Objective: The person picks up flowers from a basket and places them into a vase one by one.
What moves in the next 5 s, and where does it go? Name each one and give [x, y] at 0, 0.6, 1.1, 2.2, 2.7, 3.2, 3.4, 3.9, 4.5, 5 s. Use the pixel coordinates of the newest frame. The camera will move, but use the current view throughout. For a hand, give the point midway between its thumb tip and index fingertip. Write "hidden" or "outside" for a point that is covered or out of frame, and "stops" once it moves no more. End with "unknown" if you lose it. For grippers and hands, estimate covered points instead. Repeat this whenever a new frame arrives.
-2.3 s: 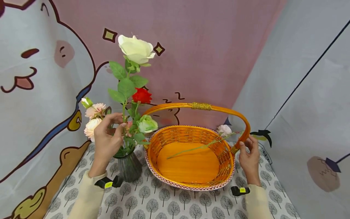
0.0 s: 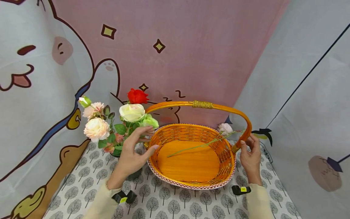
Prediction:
pale pink flower with bud: [212, 142] [212, 142] [212, 142] [212, 142] [211, 142] [211, 141] [210, 141] [207, 138] [202, 134] [205, 133]
left hand: [159, 138] [182, 141] [197, 138] [210, 145] [215, 143] [214, 143] [213, 144] [209, 140] [207, 137] [206, 137]

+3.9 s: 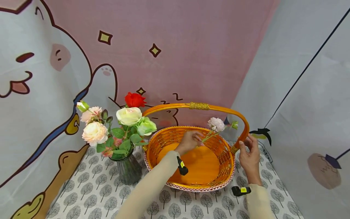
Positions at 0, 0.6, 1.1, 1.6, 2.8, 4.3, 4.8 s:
pale pink flower with bud: [205, 139] [200, 135] [203, 134] [207, 140] [164, 120] [129, 117] [131, 127]
left hand: [208, 141] [205, 138] [204, 138] [204, 144] [166, 123] [131, 119] [133, 131]

